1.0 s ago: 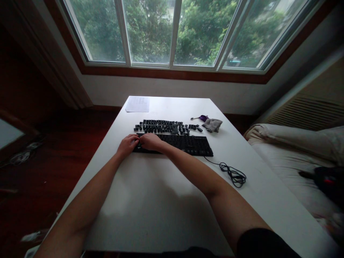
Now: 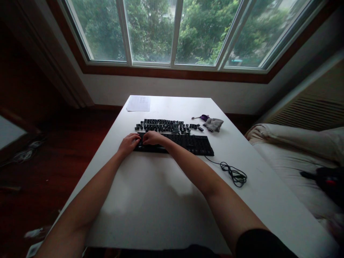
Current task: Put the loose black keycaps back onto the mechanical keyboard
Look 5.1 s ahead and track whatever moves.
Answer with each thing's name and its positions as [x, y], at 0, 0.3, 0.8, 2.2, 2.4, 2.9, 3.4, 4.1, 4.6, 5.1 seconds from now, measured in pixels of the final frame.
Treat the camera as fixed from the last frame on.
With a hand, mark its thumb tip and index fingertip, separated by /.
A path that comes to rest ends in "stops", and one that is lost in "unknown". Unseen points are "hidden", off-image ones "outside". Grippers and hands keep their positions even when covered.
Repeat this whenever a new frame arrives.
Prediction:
black keycap: hidden hidden hidden hidden hidden [145, 127] [148, 132] [147, 143] [146, 144] hidden
right hand: [145, 144]/[144, 142] [145, 144]/[144, 143] [144, 148]/[143, 145] [151, 131]/[152, 132] [150, 131]/[151, 130] [148, 131]/[146, 129] [150, 134]/[149, 133] [147, 145]/[147, 144] [147, 146]/[147, 143] [149, 154]/[146, 146]

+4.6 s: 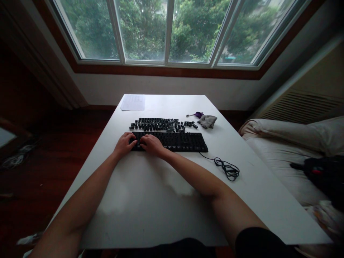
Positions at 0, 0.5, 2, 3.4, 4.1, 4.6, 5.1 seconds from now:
black keycap: hidden hidden [143, 126] [144, 141] stops
left hand: [136, 141]/[136, 139] [136, 141]/[136, 139] [141, 146]/[143, 143] stops
right hand: [141, 145]/[141, 142] [143, 153]/[140, 145] [144, 129]/[145, 128] [145, 143]/[145, 143] stops

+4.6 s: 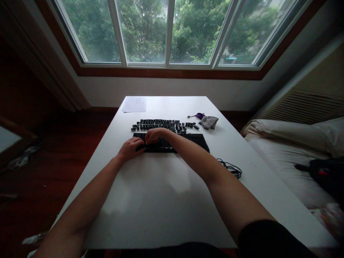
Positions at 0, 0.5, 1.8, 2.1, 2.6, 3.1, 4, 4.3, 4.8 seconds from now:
black keycap: hidden hidden hidden hidden hidden [149, 129] [149, 137] [149, 143] [149, 144]
right hand: [147, 145]/[148, 145] [147, 145]/[147, 145] [148, 144]/[147, 144] [147, 146]/[147, 144] [152, 139]/[153, 139] [151, 130]/[150, 129] [151, 138]/[150, 138] [151, 144]/[150, 144] [150, 145]/[150, 144]

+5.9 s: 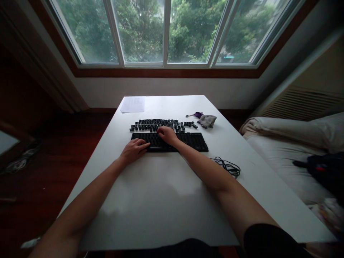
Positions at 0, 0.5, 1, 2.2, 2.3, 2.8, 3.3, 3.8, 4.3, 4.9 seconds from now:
black keycap: hidden [150, 129] [150, 129] [150, 144] [150, 144] [151, 143] [149, 143] [150, 143] hidden hidden
right hand: [160, 133]/[157, 133] [152, 132]/[150, 129] [151, 132]/[150, 131] [153, 145]/[153, 145] [153, 145]/[153, 145] [153, 143]/[153, 144] [152, 145]/[151, 144] [151, 143]/[153, 143] [152, 141]/[151, 139] [153, 138]/[152, 136]

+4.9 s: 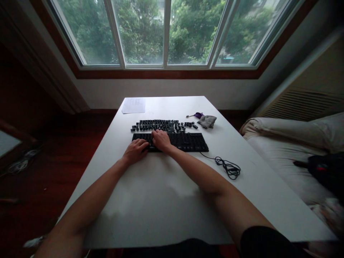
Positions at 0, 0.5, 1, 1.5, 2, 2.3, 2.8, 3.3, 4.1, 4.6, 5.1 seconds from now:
black keycap: hidden [154, 129] [153, 129] [154, 143] [154, 144] [154, 144] hidden hidden hidden hidden hidden
right hand: [154, 138]/[153, 136] [156, 131]/[154, 129] [153, 131]/[153, 130] [155, 145]/[154, 145] [156, 146]/[155, 145] [155, 147]/[155, 144] [155, 142]/[155, 141] [155, 143]/[156, 142] [157, 149]/[156, 148] [160, 133]/[158, 131] [159, 130]/[156, 129]

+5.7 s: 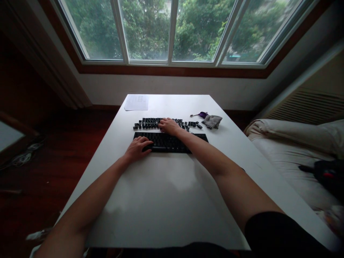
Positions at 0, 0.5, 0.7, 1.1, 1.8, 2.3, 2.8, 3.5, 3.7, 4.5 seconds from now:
black keycap: [160, 128] [160, 129] [162, 140] [162, 142] hidden hidden hidden hidden hidden hidden
black keycap: hidden hidden hidden hidden hidden hidden [165, 127] [164, 128] [165, 138] [164, 142]
right hand: [163, 130]/[160, 128] [162, 131]/[161, 129] [163, 142]/[163, 140] [164, 144]/[163, 142] [158, 129]/[166, 133] [154, 133]/[160, 136] [167, 129]/[165, 127] [166, 130]/[165, 129] [167, 140]/[167, 140] [168, 144]/[167, 143]

